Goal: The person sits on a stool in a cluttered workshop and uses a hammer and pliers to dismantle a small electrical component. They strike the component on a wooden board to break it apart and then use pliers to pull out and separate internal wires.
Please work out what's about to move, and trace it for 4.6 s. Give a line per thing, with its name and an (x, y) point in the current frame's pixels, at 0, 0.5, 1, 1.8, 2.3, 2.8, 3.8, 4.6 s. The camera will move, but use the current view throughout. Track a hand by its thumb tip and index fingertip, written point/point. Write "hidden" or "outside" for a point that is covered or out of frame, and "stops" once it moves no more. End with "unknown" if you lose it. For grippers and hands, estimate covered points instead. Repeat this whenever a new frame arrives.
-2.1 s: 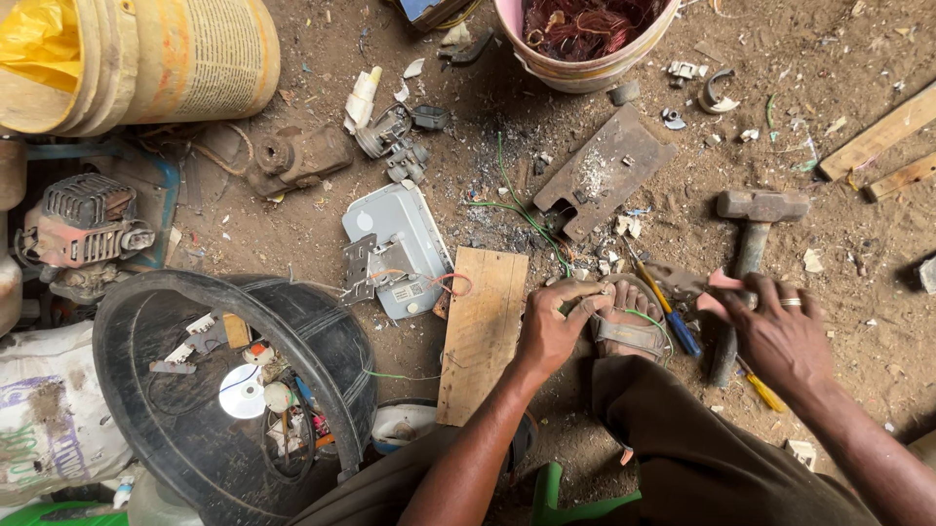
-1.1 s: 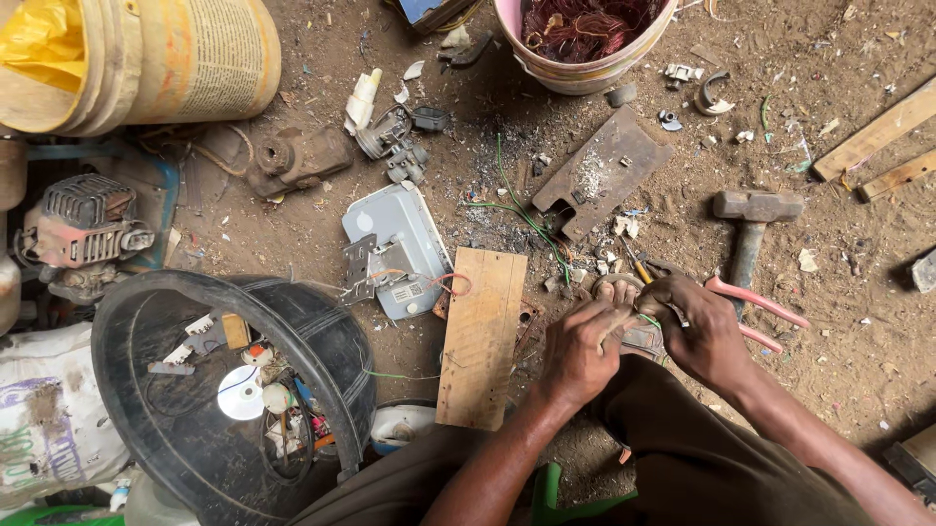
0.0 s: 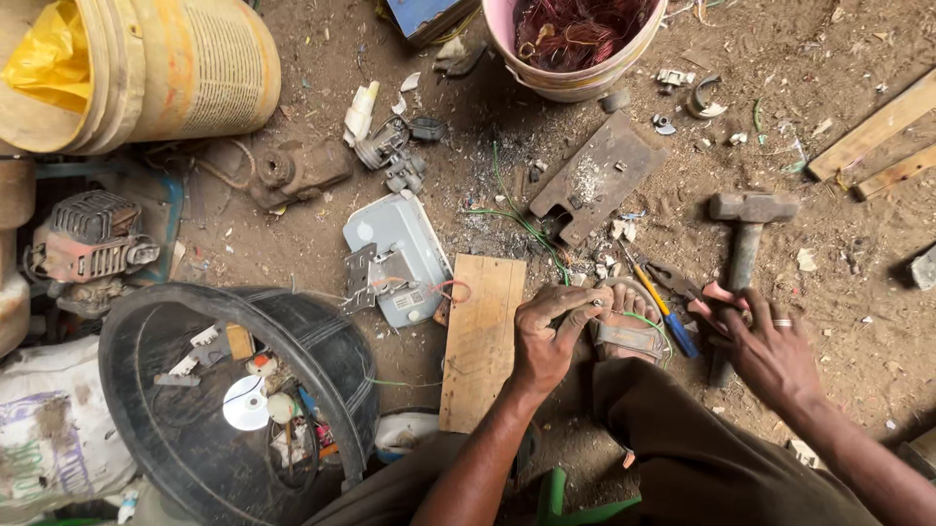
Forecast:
pink-handled pliers: (699, 295) (722, 314) (660, 342) (670, 320) (668, 313) (666, 319) (663, 324) (683, 315)
small dark electrical component with green wire: (598, 301) (594, 296) (592, 298) (596, 297) (603, 302) (602, 305) (597, 294) (573, 310)
right hand: (728, 344)/(722, 299) (719, 363)/(706, 356) (691, 381)/(659, 362) (718, 358)/(700, 328) (699, 353)/(676, 325) (680, 356)/(675, 323) (677, 358)/(670, 324) (696, 361)/(686, 342)

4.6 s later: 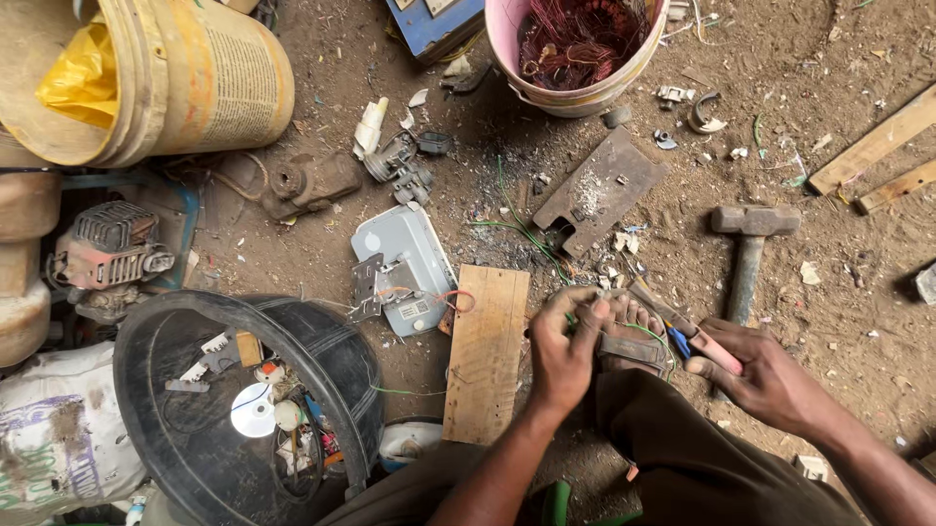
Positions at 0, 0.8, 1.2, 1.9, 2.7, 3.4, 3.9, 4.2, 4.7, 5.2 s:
metal-handled sledge hammer: (747, 259) (747, 259) (747, 259) (747, 259) (696, 260) (664, 214) (664, 192) (684, 184) (673, 205) (831, 209)
pink-handled pliers: (684, 326) (712, 261) (717, 267) (675, 310) stops
small dark electrical component with green wire: (576, 317) (563, 15) (567, 137) (573, 288) (470, 300) (456, 279) (448, 268) (450, 271) (457, 275) (456, 266)
left hand: (602, 304)/(607, 303) outside (555, 114)/(571, 69) (566, 284)/(576, 265) (480, 306)/(490, 286) (465, 277)/(470, 261) (458, 263)/(460, 249) (463, 264)/(464, 251) stops
right hand: (698, 371)/(688, 352) (695, 302)/(695, 287) (697, 300)/(696, 295) (693, 339)/(700, 315) (707, 300)/(716, 308) (685, 246)/(696, 261) (684, 231)/(694, 233) (696, 225)/(694, 257) (677, 226)/(695, 232) (720, 237)/(725, 231)

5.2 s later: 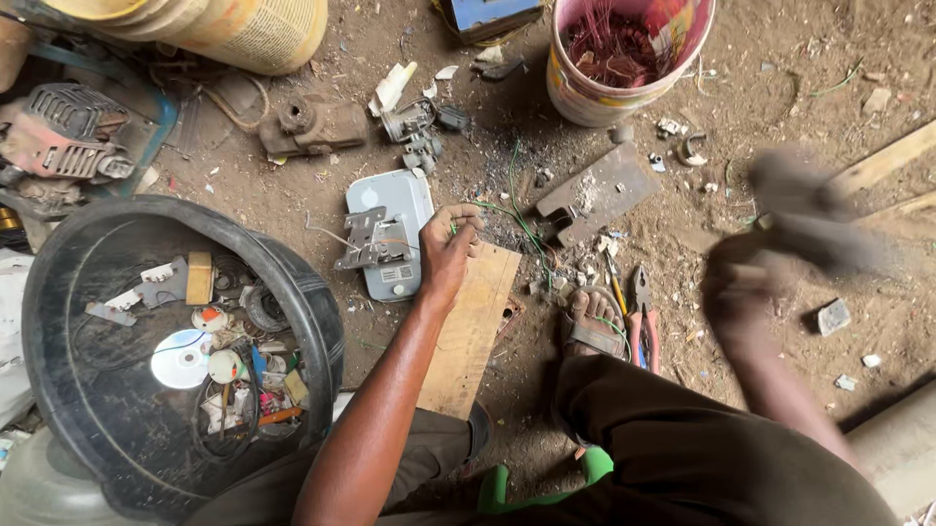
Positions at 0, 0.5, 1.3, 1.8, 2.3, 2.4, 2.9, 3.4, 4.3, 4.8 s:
metal-handled sledge hammer: (790, 234) (726, 220) (753, 201) (687, 200) (730, 276) (735, 295) (763, 284) stops
small dark electrical component with green wire: (459, 226) (462, 230) (466, 231) (459, 227) (488, 261) (507, 267) (645, 262) (773, 370) outside outside
left hand: (472, 227)/(477, 215) (477, 224)/(483, 212) (477, 227)/(482, 217) (474, 223)/(478, 214) (487, 238)/(499, 229) (506, 256)/(517, 238) (621, 219)/(629, 229) (729, 283)/(775, 269) outside outside
right hand: (699, 246)/(699, 244) (725, 259)/(713, 280) (739, 243)/(719, 251) (692, 233)/(682, 249) (731, 311)/(753, 316) (718, 341)/(747, 327) (748, 376)/(759, 369) (883, 407)/(908, 376) outside outside

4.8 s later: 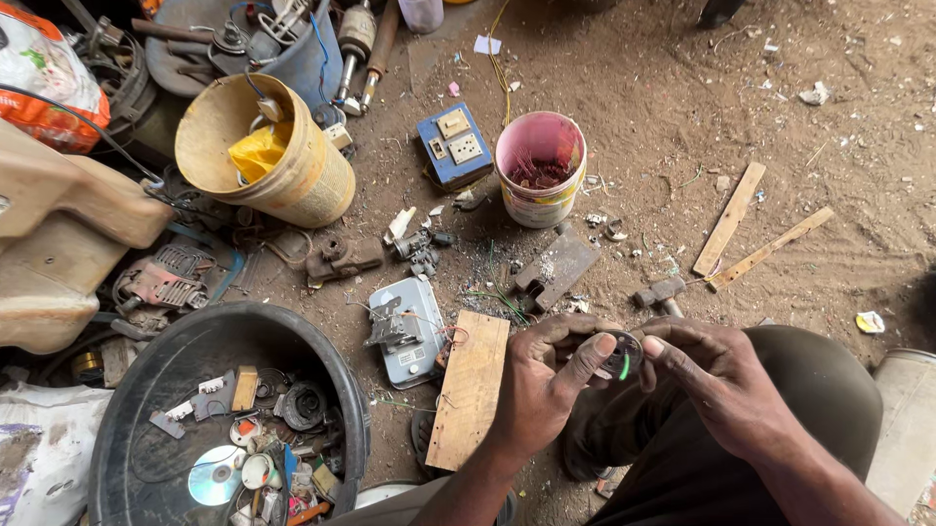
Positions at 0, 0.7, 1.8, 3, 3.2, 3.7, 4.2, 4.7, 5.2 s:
metal-handled sledge hammer: (671, 308) (653, 307) (583, 253) (567, 230) (557, 224) (623, 261) (604, 229) stops
small dark electrical component with green wire: (619, 358) (520, 255) (530, 234) (520, 228) (520, 228) (522, 237) (504, 246) (531, 244) (543, 252)
left hand: (611, 342)/(616, 330) (517, 268)/(518, 268) (530, 250)/(529, 245) (473, 266)/(468, 257) (476, 268)/(473, 258) (529, 246)/(517, 245) (522, 250)/(517, 249) (531, 252)/(526, 242) (546, 259)/(548, 259)
right hand: (644, 345)/(623, 354) (648, 327)/(668, 310) (584, 262)/(591, 261) (577, 251)/(585, 264) (568, 246)/(577, 253) (640, 292)/(651, 288) (536, 243)/(528, 227) (546, 259)/(543, 254) (558, 261)/(560, 264)

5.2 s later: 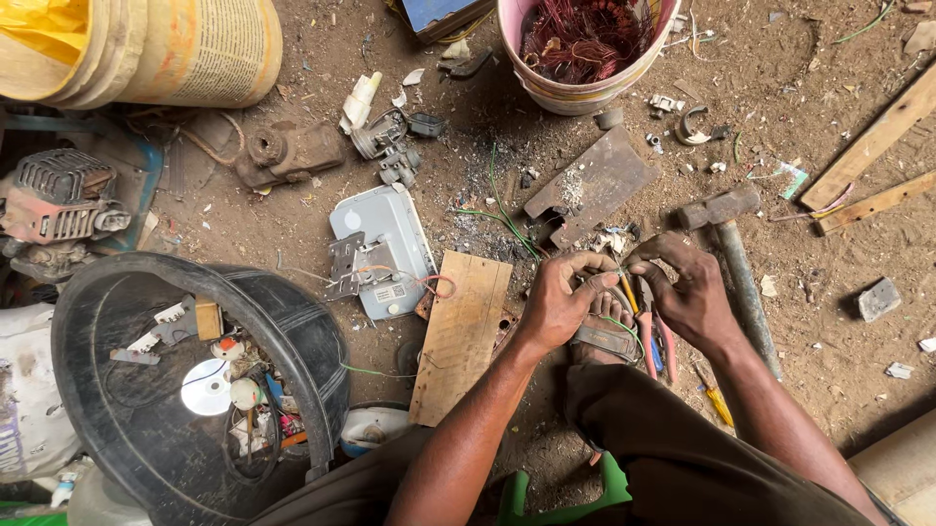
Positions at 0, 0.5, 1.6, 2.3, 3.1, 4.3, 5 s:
metal-handled sledge hammer: (733, 248) (733, 248) (675, 277) (607, 267) (586, 273) (577, 274) (693, 265)
small dark electrical component with green wire: (614, 270) (607, 279) (550, 245) (548, 249) (547, 262) (538, 257) (554, 271)
left hand: (616, 276)/(620, 273) (614, 283)/(618, 288) (553, 242)/(551, 239) (558, 248)/(551, 242) (556, 248)/(549, 238) (551, 256)/(549, 251) (554, 260)/(551, 253)
right hand: (634, 264)/(635, 262) (635, 272)/(637, 260) (673, 304)/(675, 300) (617, 280)/(622, 264) (607, 289)/(622, 283) (606, 291)/(621, 282) (701, 284)/(721, 277)

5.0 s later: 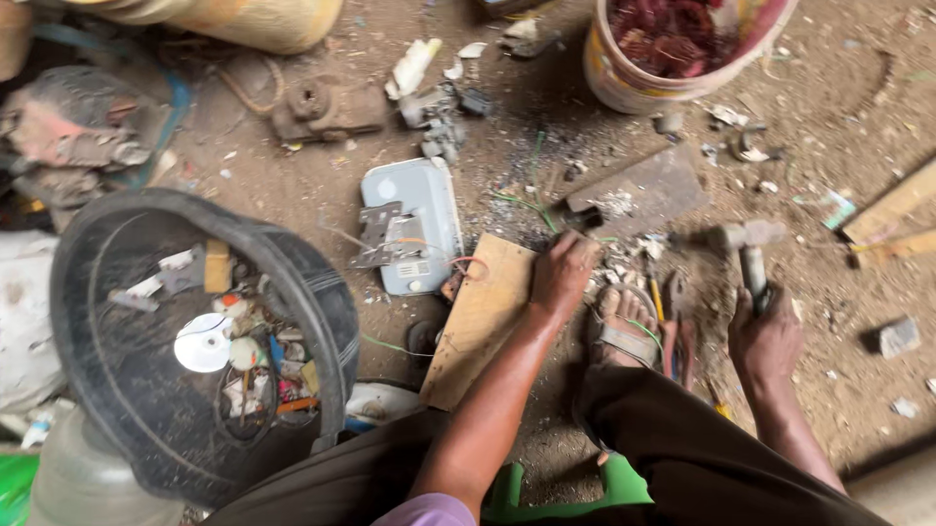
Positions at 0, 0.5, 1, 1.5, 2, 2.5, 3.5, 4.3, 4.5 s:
pink-handled pliers: (679, 321) (713, 307) (779, 312) (768, 300) (764, 301) (829, 306) (831, 303) (755, 341) (738, 382)
small dark electrical component with green wire: (601, 256) (615, 269) (641, 270) (643, 272) (645, 274) (654, 286) (607, 278) hidden hidden
left hand: (596, 248)/(593, 241) (637, 264)/(628, 261) (645, 276)/(643, 261) (657, 277)/(650, 268) (662, 279)/(654, 274) (643, 304)/(660, 297) (633, 306)/(629, 285) (491, 269)/(469, 238) (549, 320)/(530, 278)
right hand: (741, 292)/(763, 288) (669, 357)/(687, 325) (693, 345)/(689, 331) (674, 344)/(667, 321) (681, 347)/(673, 328) (764, 357)/(757, 328) (776, 344)/(782, 335) (719, 353)/(726, 320) (711, 356)/(724, 320)

